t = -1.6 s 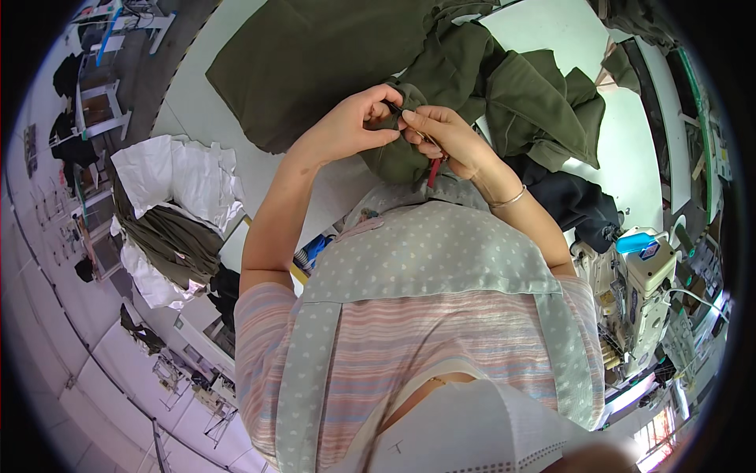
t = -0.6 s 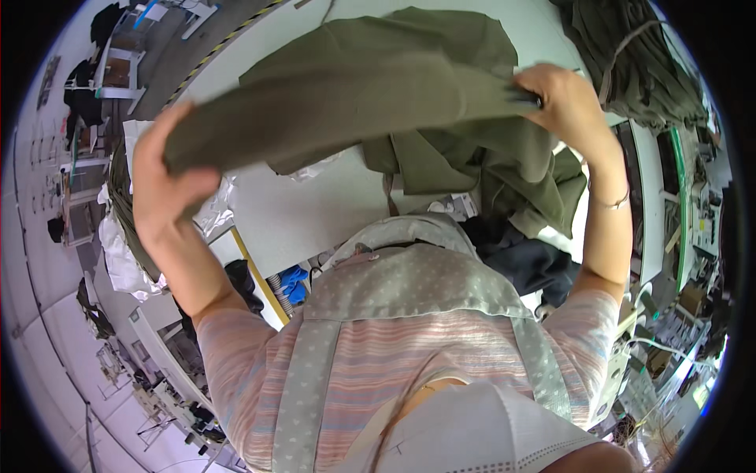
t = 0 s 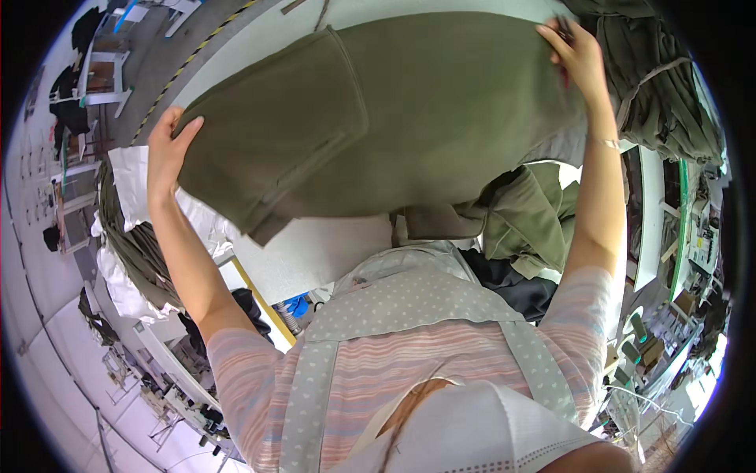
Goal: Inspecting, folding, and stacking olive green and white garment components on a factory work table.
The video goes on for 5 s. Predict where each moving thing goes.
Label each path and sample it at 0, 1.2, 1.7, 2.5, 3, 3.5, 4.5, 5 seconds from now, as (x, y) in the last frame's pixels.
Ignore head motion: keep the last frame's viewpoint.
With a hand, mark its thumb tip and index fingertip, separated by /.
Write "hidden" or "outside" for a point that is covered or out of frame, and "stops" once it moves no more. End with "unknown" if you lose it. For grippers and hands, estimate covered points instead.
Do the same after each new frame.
olive green trouser panel: (384, 124) (337, 122) stops
olive green trouser panel: (508, 215) (475, 224) (478, 229) (488, 253) (475, 246) (473, 242) (410, 269) (379, 111)
thread snips with red handle: (565, 41) hidden hidden hidden hidden (461, 246) (553, 155) (613, 65)
left hand: (199, 118)/(188, 121) (380, 233)/(370, 232) (448, 239)/(437, 237) (441, 248)/(447, 218) (445, 252)/(452, 221) (447, 248)/(448, 218) (466, 5)/outside unknown
right hand: (542, 28)/(545, 25) (517, 221)/(517, 214) (510, 233)/(504, 225) (458, 246)/(457, 247) (457, 240)/(457, 246) (459, 238)/(457, 245) (523, 96)/outside (402, 106)/(411, 94)

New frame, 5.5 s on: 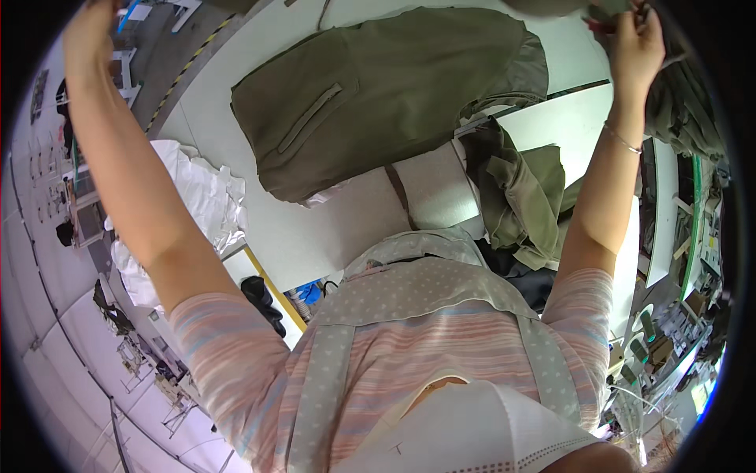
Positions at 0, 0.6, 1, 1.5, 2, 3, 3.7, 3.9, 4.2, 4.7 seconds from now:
olive green trouser panel: (537, 6) (380, 97) (381, 102) (363, 103) stops
olive green trouser panel: (520, 195) (520, 195) (520, 195) (520, 195) (516, 206) (439, 196) (450, 199) (450, 199) (449, 198) (456, 212)
thread snips with red handle: (639, 17) (492, 96) (477, 109) (590, 178) (568, 264) (488, 221) (487, 227) (486, 228) (487, 233) (503, 210)
right hand: (618, 8)/(616, 0) (483, 98)/(476, 90) (470, 112)/(464, 103) (580, 165)/(573, 157) (566, 249)/(564, 241) (495, 209)/(483, 215) (493, 221)/(482, 230) (492, 219)/(482, 229) (495, 217)/(485, 227) (477, 222)/(483, 210)

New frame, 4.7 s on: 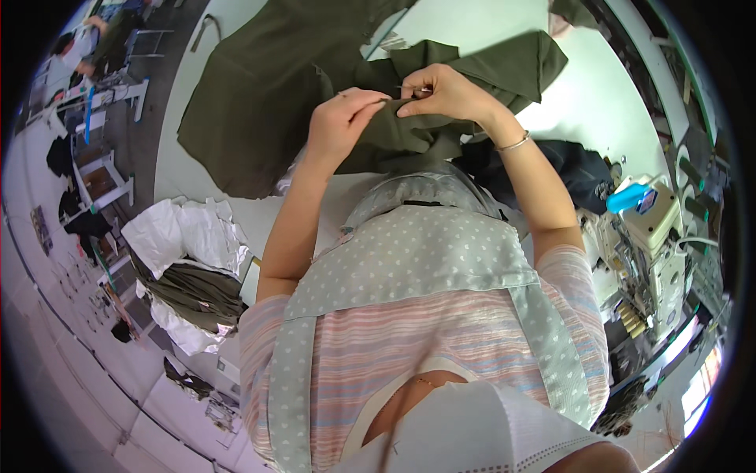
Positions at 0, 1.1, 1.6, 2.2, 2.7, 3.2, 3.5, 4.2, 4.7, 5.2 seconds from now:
olive green trouser panel: (390, 124) (246, 133) (292, 75) (284, 63) stops
olive green trouser panel: (508, 71) (508, 71) (508, 71) (508, 71) (480, 98) (228, 293) (293, 227) (288, 240) (276, 222) (181, 164)
olive panel with pink pocket lining: (569, 14) (569, 14) (569, 14) (569, 14) (569, 14) (396, 146) (400, 123) stops
thread snips with red handle: (422, 91) outside outside (527, 62) (517, 151) (469, 152) (328, 207) (323, 218) (323, 179) (273, 123)
left hand: (381, 107)/(382, 95) (121, 286)/(133, 282) (186, 136)/(168, 142) (389, 84)/(382, 43) (514, 71)/(507, 50) (235, 247)/(233, 224) (264, 243)/(265, 208) (251, 250)/(251, 222) (231, 237)/(238, 211) (94, 203)/(86, 172)
right hand: (399, 115)/(406, 104) outside outside (514, 51)/(522, 41) (510, 143)/(517, 134) (434, 140)/(432, 127) (317, 199)/(324, 218) (309, 201)/(319, 227) (316, 168)/(317, 188) (271, 153)/(249, 135)

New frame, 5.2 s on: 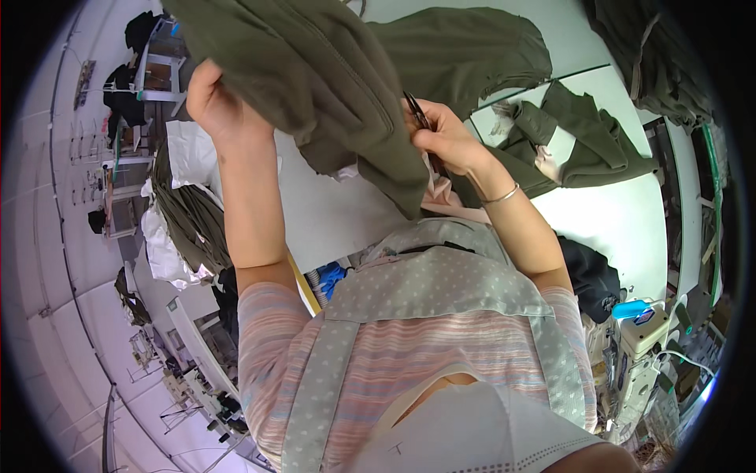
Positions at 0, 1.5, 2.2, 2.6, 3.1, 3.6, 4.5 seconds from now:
olive green trouser panel: (325, 89) outside (409, 87) (405, 95) (379, 102) stops
olive panel with pink pocket lining: (490, 183) (490, 183) (490, 183) (490, 183) (472, 172) (471, 185) (469, 188)
thread snips with red handle: (417, 114) outside hidden hidden hidden (437, 187) (420, 184)
left hand: (215, 56)/(220, 27) (171, 3)/outside (283, 150)/(297, 132) (306, 99)/(306, 82) (414, 136)/(415, 127) (408, 167)/(402, 166) (400, 172)/(396, 174)
right hand: (405, 134)/(385, 109) outside (538, 87)/(522, 69) (539, 93)/(524, 66) (464, 171)/(460, 168) (439, 167)/(429, 187) (420, 168)/(413, 183)

